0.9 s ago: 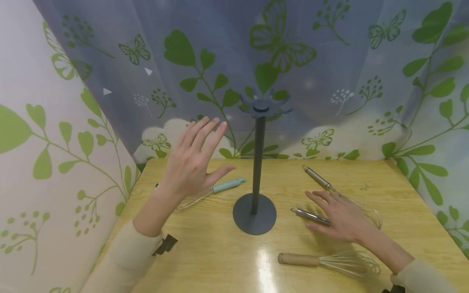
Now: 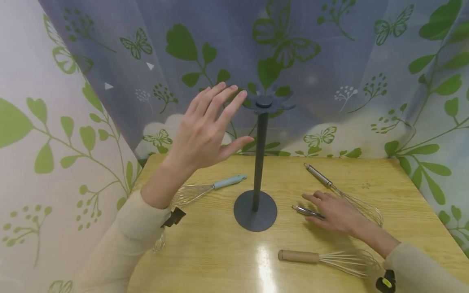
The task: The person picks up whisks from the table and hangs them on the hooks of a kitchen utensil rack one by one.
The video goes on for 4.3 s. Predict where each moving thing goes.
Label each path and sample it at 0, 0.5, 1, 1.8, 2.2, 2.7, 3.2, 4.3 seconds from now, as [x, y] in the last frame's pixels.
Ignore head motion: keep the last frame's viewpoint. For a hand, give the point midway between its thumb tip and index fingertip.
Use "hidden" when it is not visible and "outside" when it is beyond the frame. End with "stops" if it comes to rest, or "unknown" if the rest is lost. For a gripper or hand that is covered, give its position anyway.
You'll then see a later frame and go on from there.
small steel-handled whisk: [321, 216] [321, 216] [321, 216] [315, 214] [314, 215] [315, 213] [316, 211] [311, 205]
right hand: [301, 203] [301, 205] [301, 206] [300, 209] [299, 210] [300, 207] [299, 204] [291, 194]

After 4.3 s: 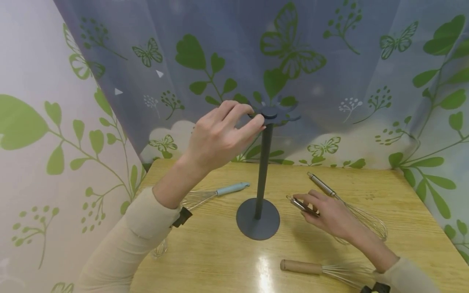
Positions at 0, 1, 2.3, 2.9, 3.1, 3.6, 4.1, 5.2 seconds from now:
small steel-handled whisk: [317, 214] [310, 210] [295, 199] [291, 198] [288, 196] [284, 191] [282, 186] [283, 180]
right hand: [295, 202] [290, 196] [284, 184] [283, 180] [280, 178] [279, 171] [278, 163] [281, 155]

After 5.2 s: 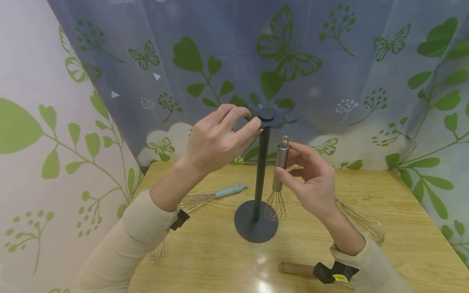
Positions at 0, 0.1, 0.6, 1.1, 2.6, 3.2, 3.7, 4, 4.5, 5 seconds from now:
small steel-handled whisk: [278, 181] [278, 179] [280, 174] [277, 172] [273, 171] [271, 167] [271, 163] stops
right hand: [277, 155] [276, 154] [279, 150] [275, 147] [271, 148] [269, 148] [269, 146] [269, 145] [270, 150] [277, 155]

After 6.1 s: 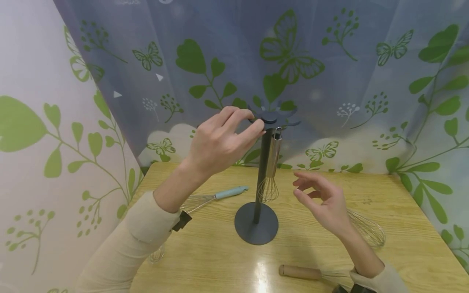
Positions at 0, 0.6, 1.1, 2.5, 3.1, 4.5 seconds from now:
right hand: [293, 182] [293, 198] [292, 210] [292, 244] [289, 251] [288, 261]

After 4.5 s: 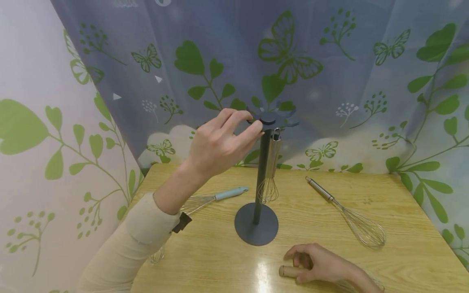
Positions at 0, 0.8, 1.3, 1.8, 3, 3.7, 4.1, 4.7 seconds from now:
wooden-handled whisk: [327, 278] [325, 277] [324, 273] [323, 268] [320, 254] [318, 246] [316, 240] [312, 232]
right hand: [288, 262] [289, 264] [289, 255] [290, 249] [288, 233] [287, 223] [286, 217] [285, 208]

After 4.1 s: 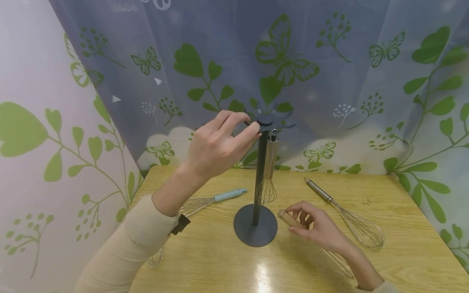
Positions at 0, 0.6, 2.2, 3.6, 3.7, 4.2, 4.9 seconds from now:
wooden-handled whisk: [314, 240] [309, 232] [301, 209] [295, 197] [295, 196] [294, 191] [292, 181]
right hand: [285, 217] [283, 208] [291, 188] [292, 172] [292, 171] [292, 165] [291, 158]

